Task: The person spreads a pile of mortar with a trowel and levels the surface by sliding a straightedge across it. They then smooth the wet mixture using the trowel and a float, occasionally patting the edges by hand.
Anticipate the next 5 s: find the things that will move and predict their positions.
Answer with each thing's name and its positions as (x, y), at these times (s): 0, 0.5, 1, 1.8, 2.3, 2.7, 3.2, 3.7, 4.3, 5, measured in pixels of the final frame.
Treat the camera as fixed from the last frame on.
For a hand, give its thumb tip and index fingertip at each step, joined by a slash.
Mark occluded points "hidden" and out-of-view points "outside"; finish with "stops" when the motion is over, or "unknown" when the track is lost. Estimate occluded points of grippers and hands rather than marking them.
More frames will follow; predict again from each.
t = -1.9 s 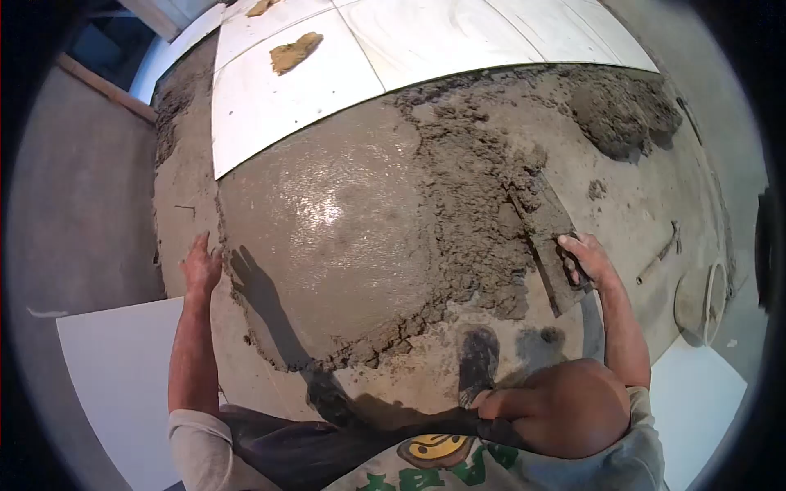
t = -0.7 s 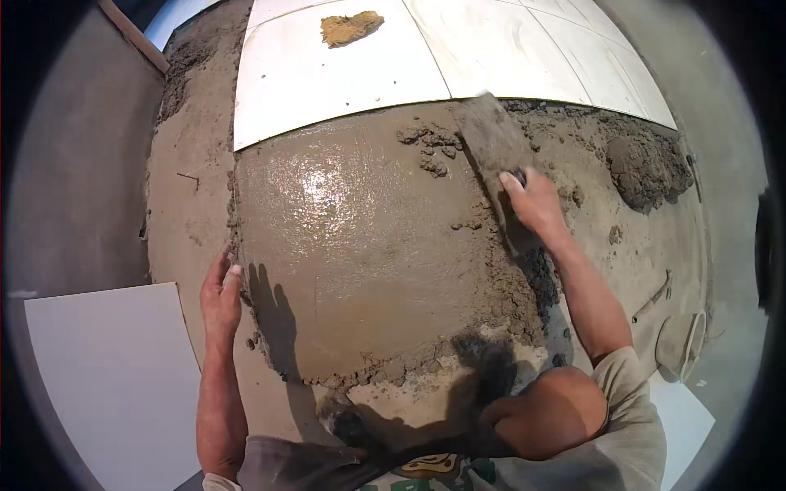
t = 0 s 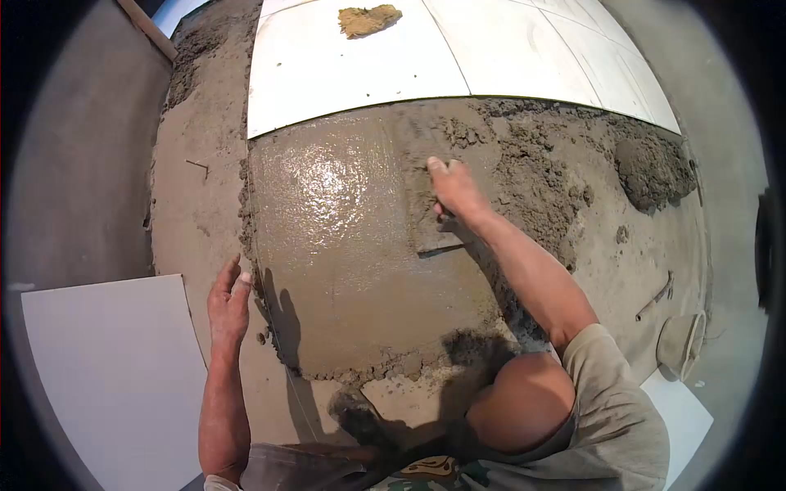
rectangular mortar trowel: (432, 184) (449, 188) (476, 176) (402, 187) (451, 175) (473, 169) (400, 186) (333, 258) (483, 231) (490, 278)
left hand: (246, 276)/(236, 257) (239, 286)/(230, 265) (240, 297)/(231, 275) (242, 298)/(232, 277) (239, 308)/(230, 285) (239, 315)/(229, 292) (252, 314)/(243, 292) (245, 315)/(236, 293) (271, 299)/(259, 273) (323, 297)/(307, 268)
right hand: (430, 160)/(439, 181) (445, 175)/(464, 181) (478, 157)/(487, 176) (397, 165)/(416, 176) (451, 158)/(470, 166) (473, 151)/(487, 164) (396, 161)/(415, 170) (332, 257)/(356, 251) (493, 228)/(502, 228) (501, 282)/(511, 283)

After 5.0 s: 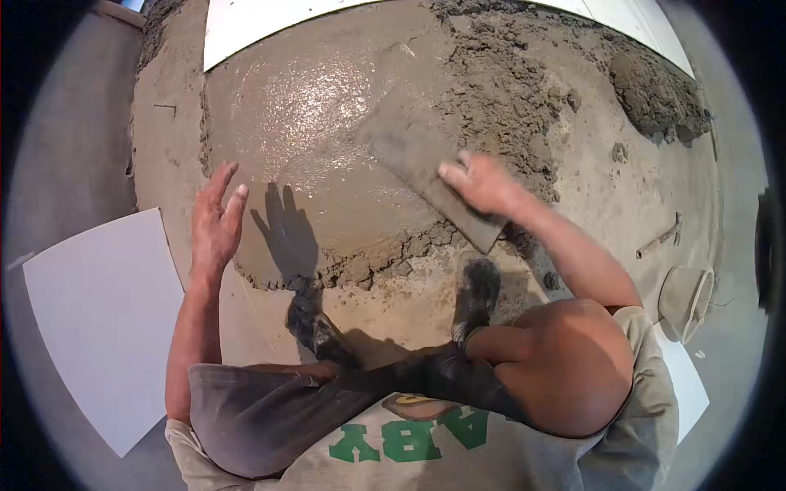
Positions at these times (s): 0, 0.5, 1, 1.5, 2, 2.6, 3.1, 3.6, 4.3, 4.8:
rectangular mortar trowel: (436, 169) (571, 263) (540, 214) (565, 212) (538, 148) (444, 182) (491, 139) (472, 184) (413, 139) (382, 172)
left hand: (240, 190)/(231, 167) (286, 150)/(281, 126) (292, 149)/(287, 128) (252, 205)/(240, 182) (240, 214)/(223, 187) (262, 201)/(253, 177) (223, 221)/(215, 195) (214, 194)/(215, 169) (193, 197)/(195, 176) (188, 202)/(189, 182)
right hand: (446, 172)/(466, 178) (582, 297)/(580, 294) (554, 224)/(548, 234) (585, 229)/(582, 229) (539, 187)/(557, 181) (459, 192)/(478, 177) (502, 155)/(525, 145) (476, 191)/(488, 188) (413, 147)/(423, 145) (385, 190)/(413, 163)

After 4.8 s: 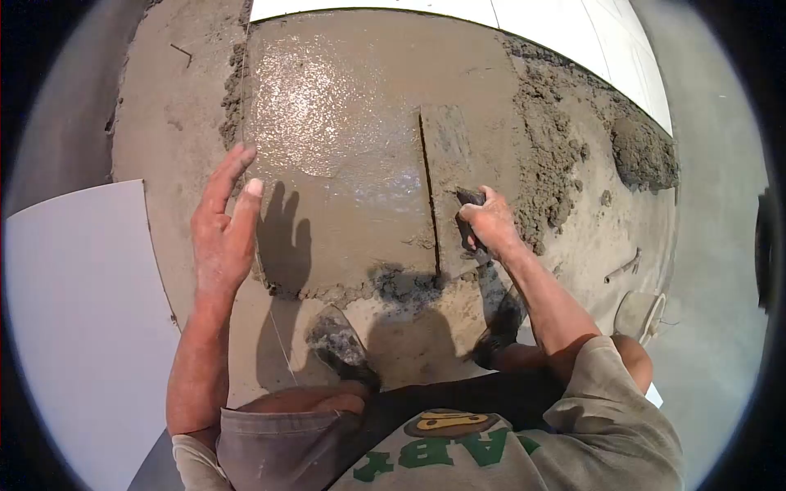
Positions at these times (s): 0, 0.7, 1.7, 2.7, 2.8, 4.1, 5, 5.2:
rectangular mortar trowel: (453, 193) (426, 201) (407, 214) (506, 181) (492, 185) (371, 241) (327, 218) (344, 252)
left hand: (253, 184)/(248, 154) (298, 172)/(292, 137) (271, 189)/(266, 152) (284, 197)/(275, 161) (272, 200)/(262, 163) (228, 191)/(221, 160) (243, 182)/(236, 153) (246, 186)/(239, 155)
right hand: (464, 213)/(478, 189) (445, 223)/(450, 211) (407, 233)/(411, 226) (504, 185)/(517, 183) (490, 193)/(498, 189) (388, 255)/(403, 231) (343, 218)/(362, 202) (354, 259)/(370, 237)

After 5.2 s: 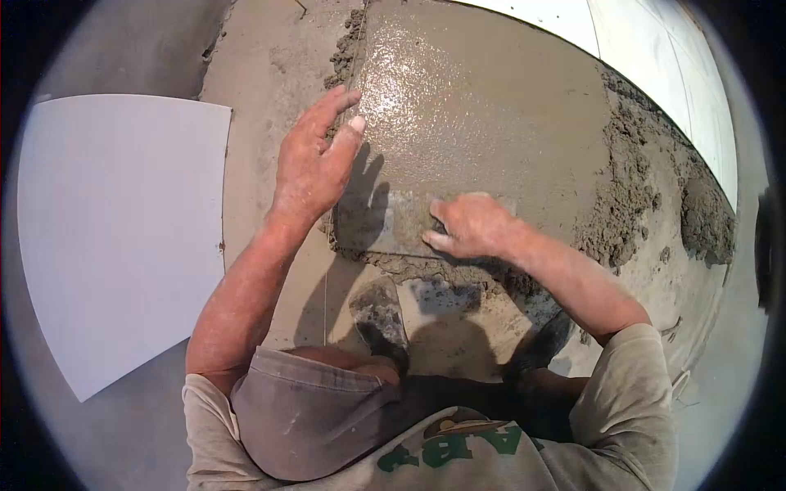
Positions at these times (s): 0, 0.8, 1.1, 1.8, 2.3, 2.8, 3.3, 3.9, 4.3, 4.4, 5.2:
rectangular mortar trowel: (421, 225) (442, 216) (506, 161) (613, 163) (595, 129) (497, 99) (469, 253) (644, 315) (655, 271) (655, 272) (662, 211)
left hand: (357, 123)/(354, 97) (376, 128)/(375, 99) (399, 128)/(398, 100) (450, 139)/(442, 108) (373, 144)/(368, 118) (337, 147)/(333, 122) (368, 142)/(367, 115) (491, 152)/(486, 119) (509, 167)/(497, 136) (521, 171)/(510, 139) (530, 187)/(522, 156)
right hand: (430, 233)/(450, 218) (440, 238)/(461, 223) (505, 174)/(526, 175) (619, 157)/(623, 169) (602, 115)/(601, 140) (497, 83)/(512, 103) (474, 269)/(489, 260) (644, 328)/(639, 328) (655, 288)/(651, 289) (660, 284)/(653, 286) (664, 228)/(669, 230)

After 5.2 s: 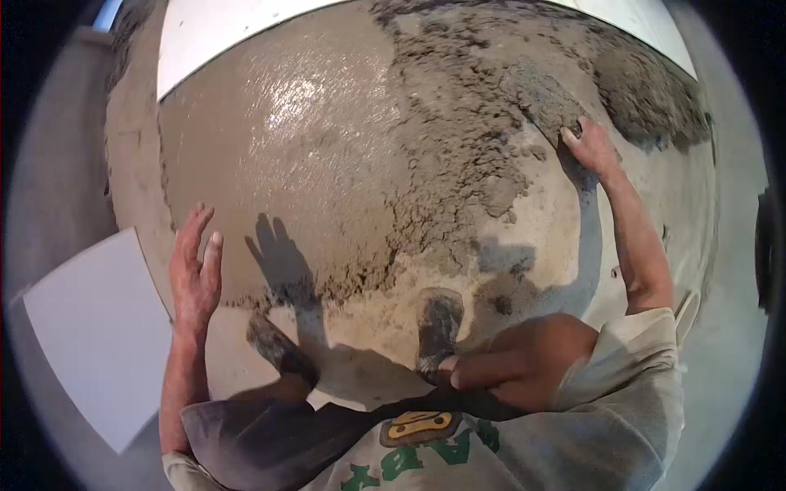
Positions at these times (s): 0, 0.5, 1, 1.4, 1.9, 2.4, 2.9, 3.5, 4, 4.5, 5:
rectangular mortar trowel: (555, 113) (533, 184) (527, 224) (503, 186) (453, 223) (430, 254) (424, 205) (437, 215) (406, 160) (389, 137) (393, 135)
left hand: (216, 238)/(209, 213) (231, 249)/(223, 221) (224, 275)/(217, 248) (215, 290)/(207, 264) (223, 284)/(217, 257) (226, 282)/(222, 257) (235, 279)/(231, 254) (216, 306)/(212, 282) (215, 309)/(212, 284) (208, 321)/(206, 299) (213, 320)/(210, 296)
right hand: (565, 134)/(580, 132) (542, 202)/(551, 190) (543, 244)/(550, 234) (506, 228)/(530, 223) (459, 251)/(480, 241) (447, 267)/(471, 253) (439, 214)/(464, 200) (451, 204)/(458, 219) (402, 147)/(418, 166) (386, 118)/(401, 147) (387, 118)/(418, 127)

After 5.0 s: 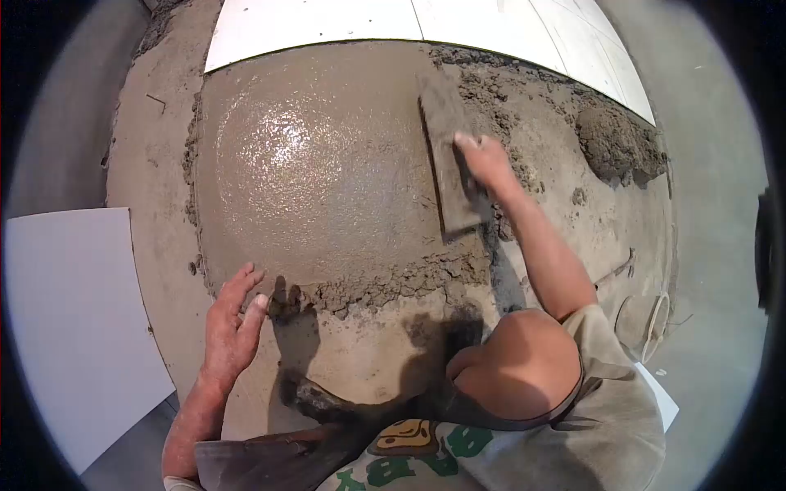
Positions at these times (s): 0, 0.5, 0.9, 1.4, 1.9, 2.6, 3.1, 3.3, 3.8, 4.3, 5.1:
rectangular mortar trowel: (453, 152) (430, 172) (418, 258) (437, 238) (438, 156) (402, 208) (422, 259) (415, 212) (395, 231) (437, 146) (372, 260)
left hand: (260, 301)/(256, 275) (255, 293)/(251, 269) (267, 307)/(263, 281) (265, 301)/(261, 275) (268, 307)/(263, 280) (271, 299)/(266, 275) (273, 310)/(268, 285) (275, 312)/(271, 286) (272, 308)/(268, 282) (268, 321)/(262, 295) (265, 323)/(260, 294)
right hand: (458, 136)/(470, 150) (433, 170)/(448, 166) (426, 261)/(441, 249) (446, 238)/(460, 230) (450, 147)/(463, 140) (414, 208)/(430, 200) (436, 267)/(448, 248) (428, 228)/(449, 212) (404, 231)/(423, 221) (436, 138)/(455, 148) (379, 263)/(392, 246)

